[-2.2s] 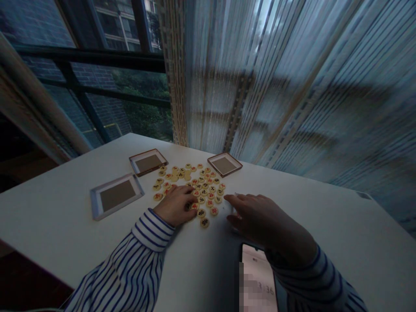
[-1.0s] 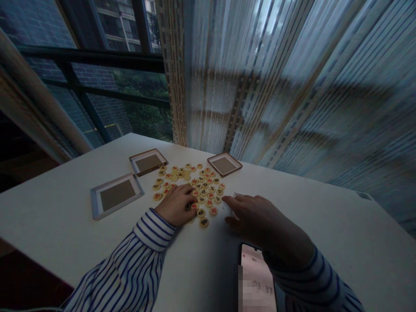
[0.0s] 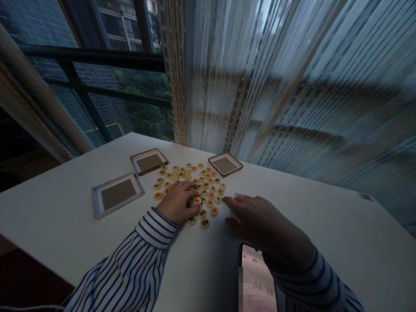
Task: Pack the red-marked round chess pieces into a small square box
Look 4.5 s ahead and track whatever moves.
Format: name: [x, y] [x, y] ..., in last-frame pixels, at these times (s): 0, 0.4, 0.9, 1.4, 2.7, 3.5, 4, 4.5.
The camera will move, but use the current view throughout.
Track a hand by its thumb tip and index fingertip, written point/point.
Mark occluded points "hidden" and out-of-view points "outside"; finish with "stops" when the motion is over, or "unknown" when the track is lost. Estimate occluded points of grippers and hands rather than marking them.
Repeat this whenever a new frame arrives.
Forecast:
round wooden chess piece with red character: [197, 201] [199, 192] [212, 201] [215, 203] [259, 222] [256, 218] [259, 222] [256, 223]
left hand: [198, 205]/[200, 198] [202, 196]/[203, 187] [215, 210]/[213, 198] [217, 213]/[219, 195] [258, 222]/[257, 218] [254, 216]/[255, 215] [259, 223]/[253, 216] [260, 227]/[253, 214]
right hand: [230, 219]/[225, 208] [229, 218]/[225, 209] [219, 206]/[218, 208] [221, 209]/[219, 200] [264, 230]/[258, 224] [269, 228]/[259, 232] [266, 228]/[259, 226] [262, 232]/[259, 223]

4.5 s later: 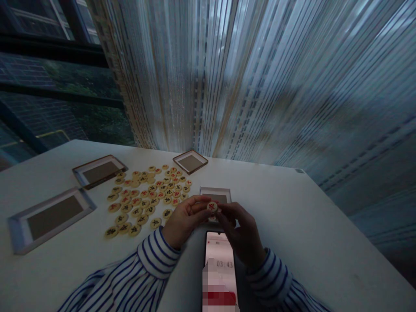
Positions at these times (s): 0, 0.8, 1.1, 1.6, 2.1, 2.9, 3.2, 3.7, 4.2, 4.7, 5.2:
round wooden chess piece with red character: [212, 208] [213, 206] [214, 208] [217, 210] [225, 204] [227, 207] stops
left hand: [214, 210]/[211, 201] [214, 209]/[213, 203] [216, 211]/[212, 206] [215, 211]/[214, 207] [207, 206]/[209, 203] [201, 205]/[205, 201] stops
right hand: [217, 214]/[215, 207] [217, 215]/[214, 204] [217, 215]/[215, 204] [218, 214]/[217, 207] [225, 207]/[226, 200] [227, 209]/[229, 204] [228, 209]/[228, 204] [228, 208]/[228, 205] [232, 210]/[226, 204] stops

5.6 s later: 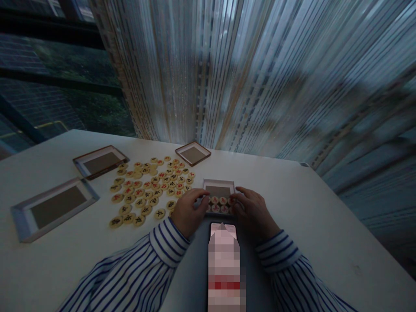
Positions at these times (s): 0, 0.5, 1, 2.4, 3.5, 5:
left hand: [206, 197]/[210, 195] [205, 197]/[209, 193] [203, 197]/[206, 191] [210, 199]/[210, 201] [188, 209]/[189, 211] [144, 165]/[145, 168]
right hand: [237, 203]/[230, 198] [237, 203]/[230, 198] [241, 199]/[236, 192] [237, 194]/[236, 200] [228, 201]/[225, 200] [211, 193]/[208, 190]

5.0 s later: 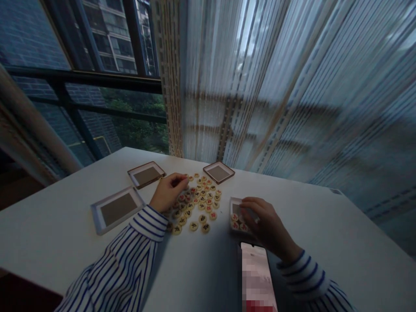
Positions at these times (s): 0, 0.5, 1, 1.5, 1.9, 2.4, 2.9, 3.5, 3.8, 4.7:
round wooden chess piece with red character: hidden hidden hidden hidden [193, 192] [192, 196] [193, 196] [187, 192] [188, 193] [206, 203]
left hand: [190, 182]/[187, 183] [177, 192]/[179, 190] [186, 202]/[187, 200] [177, 196]/[184, 193] [174, 194]/[179, 188] [173, 193]/[179, 188] [174, 187]/[178, 183] [186, 188]/[188, 191] [188, 189]/[188, 192] [205, 201]/[205, 202]
right hand: [243, 211]/[240, 208] [212, 196]/[207, 192] [216, 195]/[212, 191] [200, 198]/[199, 197] [188, 199]/[193, 197] [186, 199]/[192, 198] [187, 196]/[191, 191] [186, 195]/[190, 191] [188, 198]/[190, 192] [208, 209]/[207, 202]

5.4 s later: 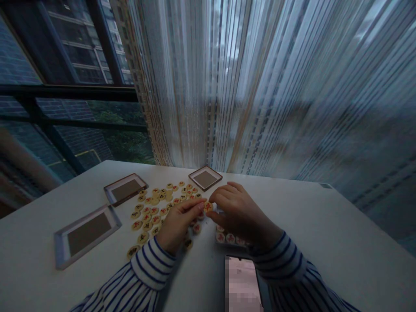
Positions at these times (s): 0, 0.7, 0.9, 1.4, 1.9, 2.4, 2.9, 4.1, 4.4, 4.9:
round wooden chess piece with red character: [208, 207] [224, 211] [241, 209] [246, 211] [246, 214] [246, 217] stops
left hand: [205, 206]/[207, 202] [215, 211]/[216, 210] [218, 219]/[220, 219] [217, 223]/[220, 222] [218, 227]/[221, 226] stops
right hand: [208, 212]/[210, 206] [225, 215]/[222, 208] [243, 211]/[239, 208] [247, 213]/[247, 212] [247, 216]/[248, 216] [246, 219]/[246, 220] [246, 221]/[247, 224] [248, 222]/[243, 223] stops

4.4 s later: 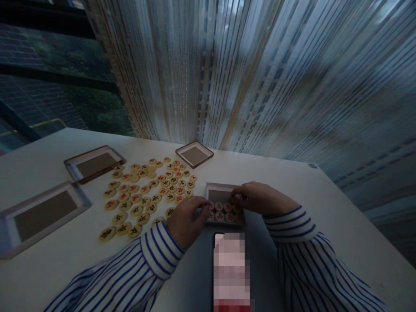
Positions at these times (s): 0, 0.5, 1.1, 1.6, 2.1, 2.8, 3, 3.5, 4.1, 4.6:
left hand: [206, 207]/[211, 206] [206, 207]/[210, 206] [207, 208]/[211, 206] [206, 208]/[211, 206] [207, 208]/[211, 206] [187, 187]/[188, 186] [175, 179]/[174, 179] [155, 171]/[158, 174] [158, 185]/[160, 178] [160, 193]/[164, 183]
right hand: [237, 199]/[232, 200] [237, 199]/[232, 198] [232, 207]/[234, 207] [234, 207]/[235, 209] [239, 209]/[234, 210] [234, 177]/[240, 182] [234, 175]/[240, 182] [232, 176]/[230, 174] [221, 184]/[219, 176] [204, 188]/[202, 179]

